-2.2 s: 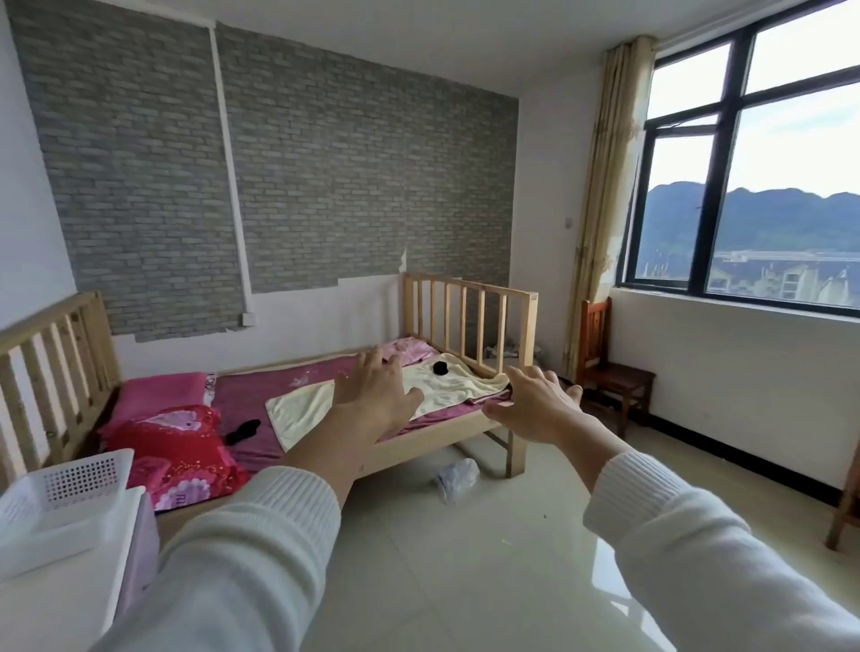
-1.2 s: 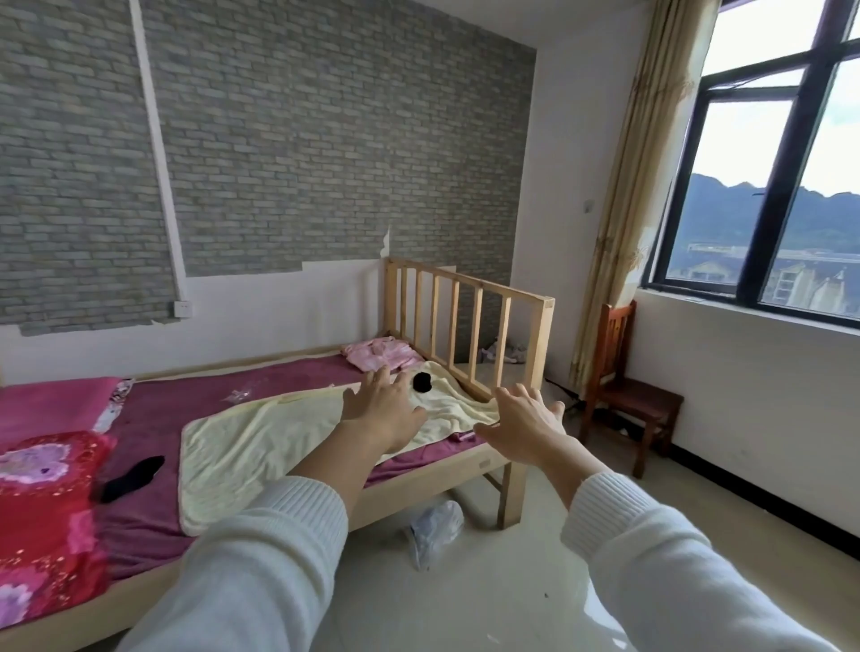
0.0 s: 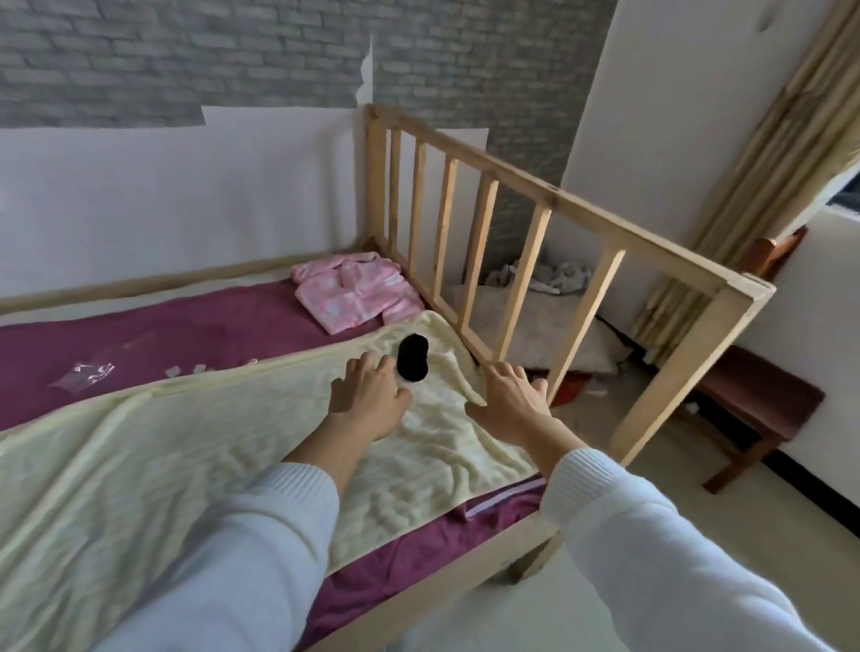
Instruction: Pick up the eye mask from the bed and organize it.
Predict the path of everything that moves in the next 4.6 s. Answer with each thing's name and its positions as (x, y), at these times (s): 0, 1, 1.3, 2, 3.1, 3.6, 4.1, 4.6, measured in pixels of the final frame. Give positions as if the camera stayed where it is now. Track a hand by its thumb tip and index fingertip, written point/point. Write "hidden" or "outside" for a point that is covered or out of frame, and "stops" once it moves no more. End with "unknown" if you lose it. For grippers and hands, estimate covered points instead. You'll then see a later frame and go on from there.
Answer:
pink and black eye mask: (413, 358) (413, 358) (414, 357) (407, 359) (352, 298) (362, 275) (395, 281) (382, 306)
left hand: (403, 386)/(392, 365) (402, 380)/(393, 370) (409, 379)/(402, 369) (397, 357)/(399, 351) (350, 307)/(352, 298) (363, 298)/(361, 292) (374, 278)/(365, 263) (384, 299)/(387, 305)
right hand: (465, 402)/(482, 372) (428, 373)/(432, 365) (416, 363)/(424, 368) (421, 365)/(423, 372) (422, 277)/(412, 284) (428, 224)/(420, 223) (414, 273)/(416, 272) (376, 315)/(386, 313)

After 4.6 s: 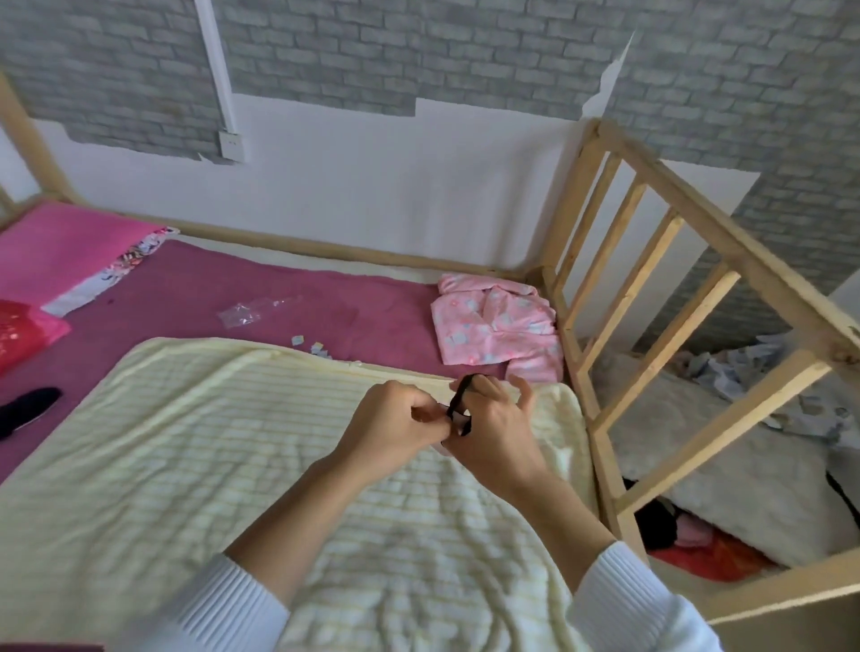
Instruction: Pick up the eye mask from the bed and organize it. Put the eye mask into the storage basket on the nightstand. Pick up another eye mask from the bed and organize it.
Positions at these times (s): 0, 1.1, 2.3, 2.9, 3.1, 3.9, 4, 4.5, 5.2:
pink and black eye mask: (454, 422) outside hidden outside hidden hidden hidden hidden hidden
purple and black eye mask: (27, 410) (27, 410) (27, 410) (27, 410) (27, 410) (27, 410) (27, 410) (27, 410) outside
left hand: (453, 423)/(453, 432) outside unknown
right hand: (443, 426)/(457, 431) outside outside outside outside outside outside (10, 422)/(20, 428) outside

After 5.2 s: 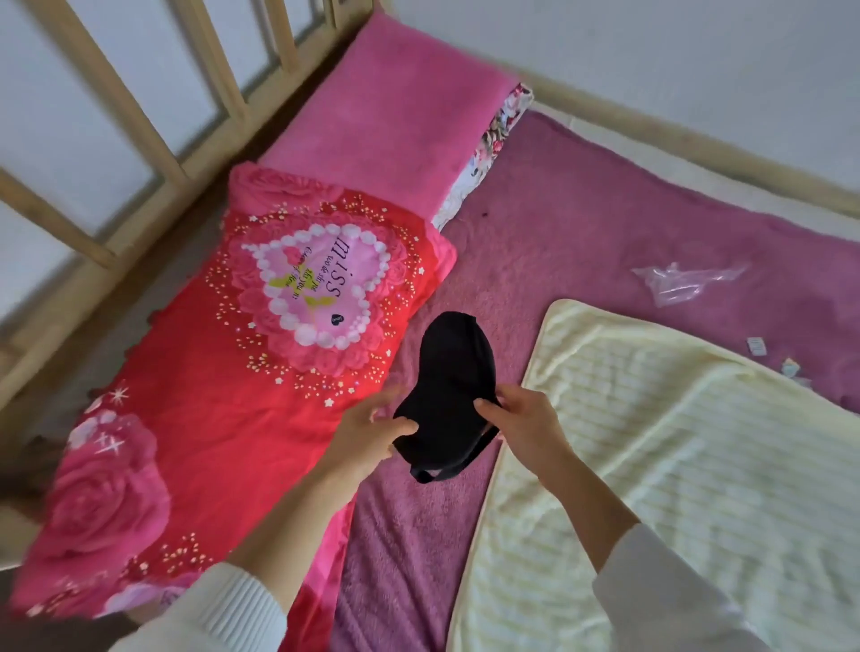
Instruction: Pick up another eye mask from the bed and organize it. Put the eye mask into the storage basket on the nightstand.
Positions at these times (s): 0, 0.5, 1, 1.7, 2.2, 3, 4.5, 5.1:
purple and black eye mask: (449, 395) (450, 454) (442, 448) (424, 389) (399, 430) (477, 431) outside outside
left hand: (413, 424)/(408, 384) (391, 421)/(450, 452) (459, 514)/(448, 471) (409, 479)/(335, 485) (375, 451)/(340, 478) (447, 510)/(428, 476) unknown
right hand: (479, 402)/(472, 403) (553, 481)/(491, 479) (588, 481)/(526, 433) (693, 405)/(594, 384) outside (550, 489)/(590, 543) outside outside

